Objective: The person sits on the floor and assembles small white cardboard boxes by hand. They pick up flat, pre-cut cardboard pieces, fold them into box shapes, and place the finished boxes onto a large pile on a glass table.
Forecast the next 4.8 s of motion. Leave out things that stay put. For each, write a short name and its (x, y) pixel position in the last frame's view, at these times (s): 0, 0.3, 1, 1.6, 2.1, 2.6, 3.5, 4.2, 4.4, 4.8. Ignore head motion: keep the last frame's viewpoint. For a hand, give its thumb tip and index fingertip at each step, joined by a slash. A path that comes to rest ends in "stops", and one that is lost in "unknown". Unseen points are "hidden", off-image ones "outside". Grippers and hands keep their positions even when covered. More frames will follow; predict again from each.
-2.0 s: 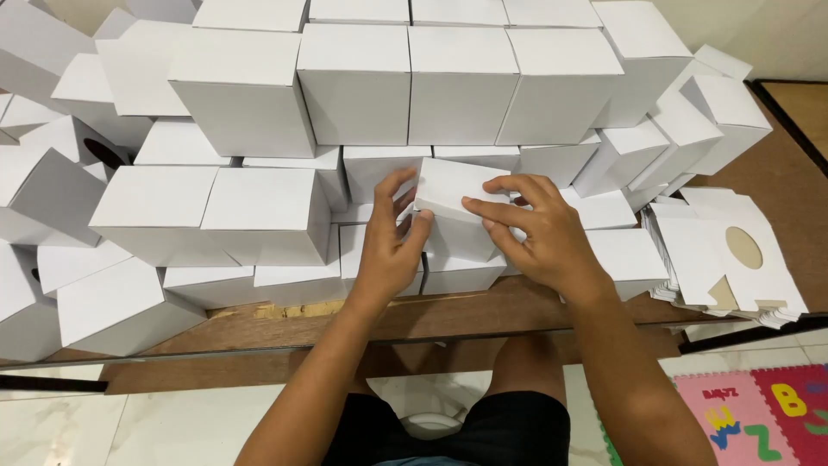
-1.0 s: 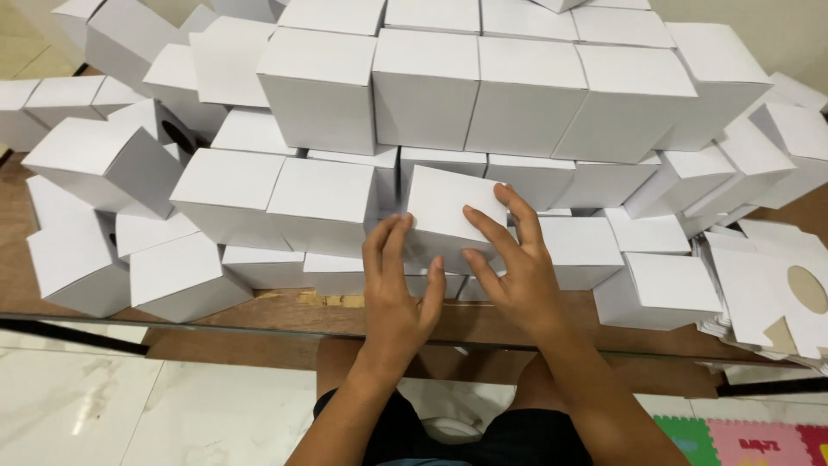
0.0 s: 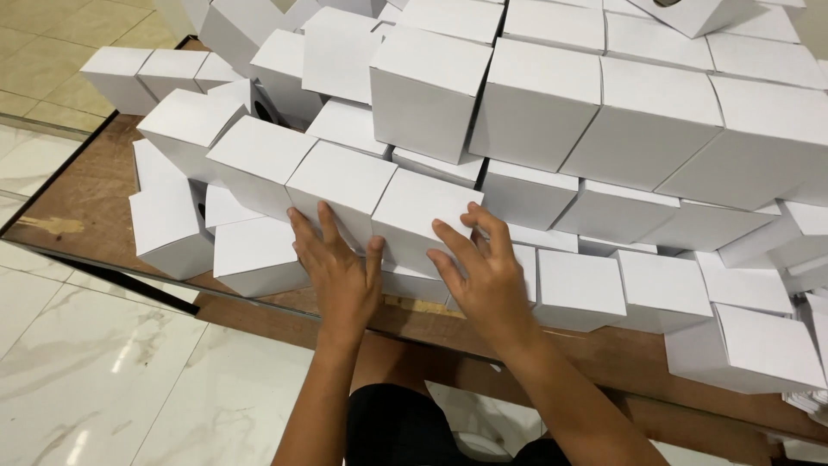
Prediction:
white cardboard box: (424, 223) (395, 210) (385, 214) stops
white cardboard box with oval window: outside outside outside outside outside outside outside outside (776, 387) (703, 364)
white cardboard box: (339, 192) (317, 179) (328, 179) stops
white cardboard box: (259, 162) (240, 151) (255, 151) stops
left hand: (382, 235)/(318, 202) (364, 228)/(305, 199) (471, 317)/(456, 302) (540, 354)/(535, 351) outside outside/(820, 371) outside (665, 435)/(644, 325) (644, 447)/(589, 305) (545, 351)/(552, 328)
right hand: (431, 255)/(436, 226) (409, 237)/(416, 207) (487, 345)/(479, 316) (591, 379)/(565, 353) outside (824, 392)/outside outside (657, 416)/(686, 367) (600, 436)/(654, 361) (625, 393)/(643, 370)

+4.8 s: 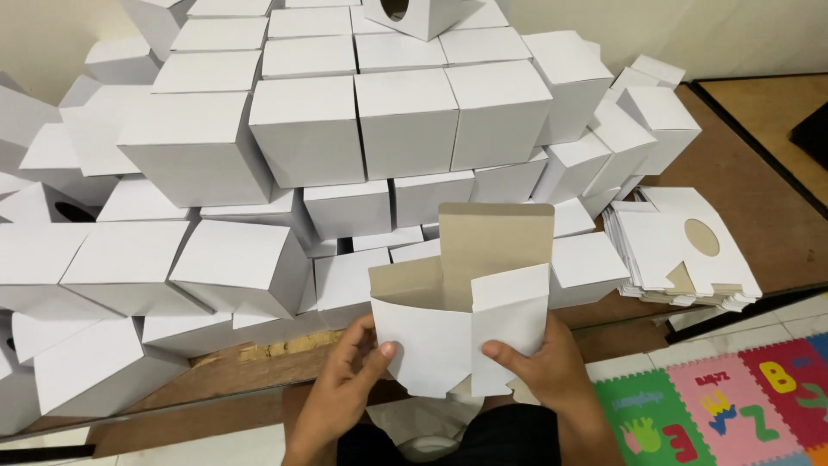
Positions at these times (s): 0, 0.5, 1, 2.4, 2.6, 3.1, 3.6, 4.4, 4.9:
white cardboard box with oval window: (463, 311) (458, 330) (455, 328) (447, 261) (451, 275) (451, 282) (450, 264) (454, 260) (457, 252)
left hand: (391, 344)/(401, 318) (397, 353)/(405, 328) (400, 324)/(400, 296) (421, 320)/(435, 278) (393, 316)/(406, 299) (426, 298)/(430, 277) (431, 271)/(433, 262) (440, 279)/(437, 268) (435, 254)/(436, 262)
right hand: (487, 346)/(500, 320) (490, 345)/(498, 319) (505, 341)/(494, 313) (460, 352)/(478, 285) (460, 321)/(484, 284) (448, 304)/(451, 278) (468, 267)/(465, 207) (496, 258)/(496, 214) (445, 345)/(464, 321)

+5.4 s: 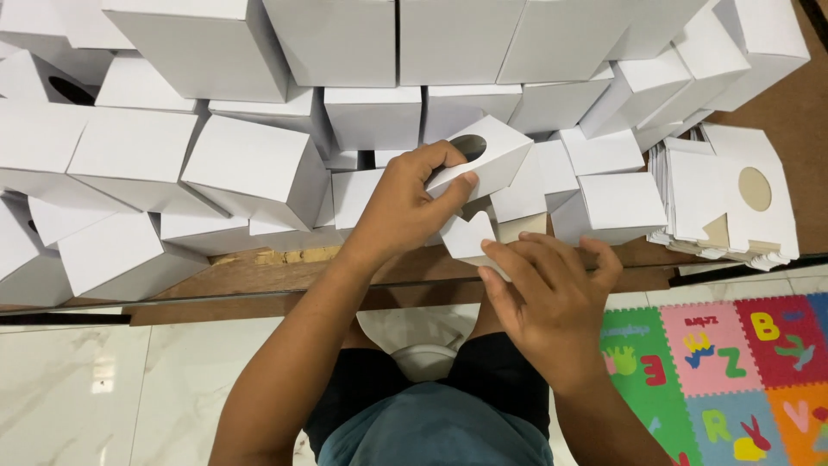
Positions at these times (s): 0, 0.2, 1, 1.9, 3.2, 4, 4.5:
white cardboard box with oval window: (481, 184) (481, 179) (485, 177) (466, 185) (479, 187) (502, 164) (488, 164)
left hand: (468, 181)/(470, 188) (468, 183)/(474, 187) (458, 186)/(461, 192) (476, 208)/(460, 241) (467, 268)/(458, 258) (470, 146)/(466, 128) (473, 117)/(469, 105)
right hand: (481, 268)/(483, 247) (478, 266)/(480, 236) (573, 250)/(556, 185) (500, 226)/(510, 200) (547, 261)/(539, 182) (443, 242)/(610, 135) (494, 204)/(523, 159)

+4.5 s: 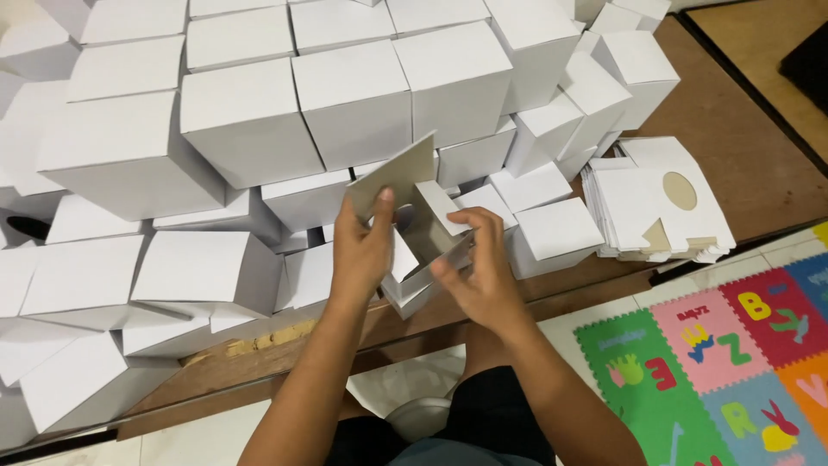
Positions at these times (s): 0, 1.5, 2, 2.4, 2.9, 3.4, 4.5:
white cardboard box with oval window: (417, 230) (405, 244) (403, 240) (404, 234) (401, 234) (401, 236) (596, 40)
left hand: (391, 193)/(390, 182) (364, 217)/(365, 191) (372, 253)/(357, 218) (375, 239)/(361, 209) (364, 241)/(361, 211) (358, 232)/(357, 213) (385, 280)/(416, 254)
right hand: (427, 267)/(451, 218) (425, 252)/(446, 234) (420, 249)/(399, 230) (419, 247)/(400, 225) (416, 251)/(398, 237) (408, 271)/(393, 238) (563, 71)/(655, 7)

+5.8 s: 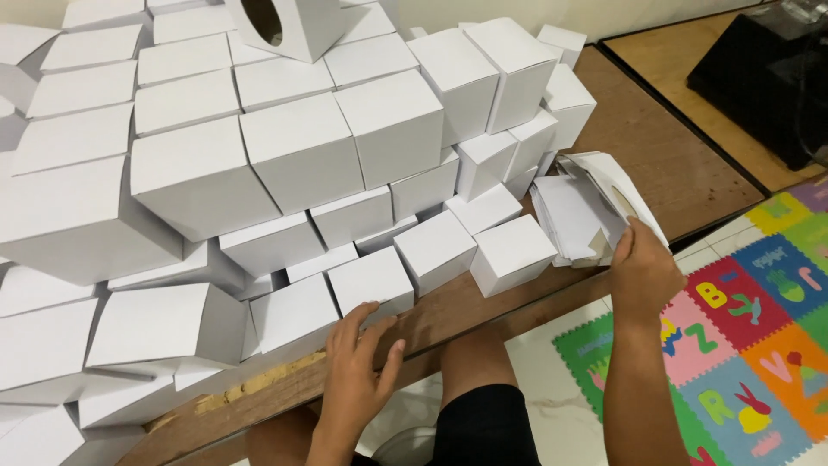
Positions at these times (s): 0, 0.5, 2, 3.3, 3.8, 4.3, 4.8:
white cardboard box with oval window: (621, 201) (613, 208) (421, 344) (497, 330) (496, 293) (453, 271) (442, 262)
left hand: (398, 343)/(395, 321) (395, 349)/(391, 327) (317, 415)/(346, 307) (496, 419)/(454, 321) (456, 351)/(421, 295) (411, 307)/(413, 283) (376, 280)/(381, 264)
right hand: (637, 228)/(632, 220) (640, 232)/(642, 236) outside/(429, 360) (567, 407)/(497, 288) (518, 328)/(523, 261) (491, 286)/(492, 256) (512, 319)/(501, 293)

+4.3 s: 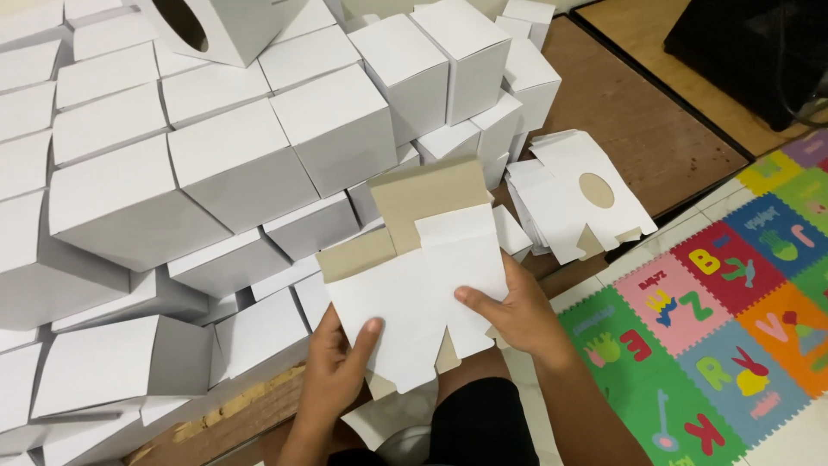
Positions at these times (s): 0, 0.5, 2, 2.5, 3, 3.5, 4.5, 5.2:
white cardboard box with oval window: (417, 278) (413, 265) (332, 316) (347, 316) (344, 317) (345, 315) (352, 304) (355, 318)
left hand: (374, 321)/(378, 293) (339, 294)/(346, 275) (341, 366)/(335, 329) (335, 349)/(345, 322) (385, 381)/(336, 316) (343, 348)/(358, 320) (356, 330)/(352, 353) (335, 334)/(339, 357)
right hand: (459, 290)/(461, 256) (492, 316)/(481, 289) (355, 360)/(347, 340) (383, 324)/(372, 255) (386, 343)/(369, 268) (372, 322)/(359, 264) (381, 345)/(390, 330) (427, 343)/(404, 307)

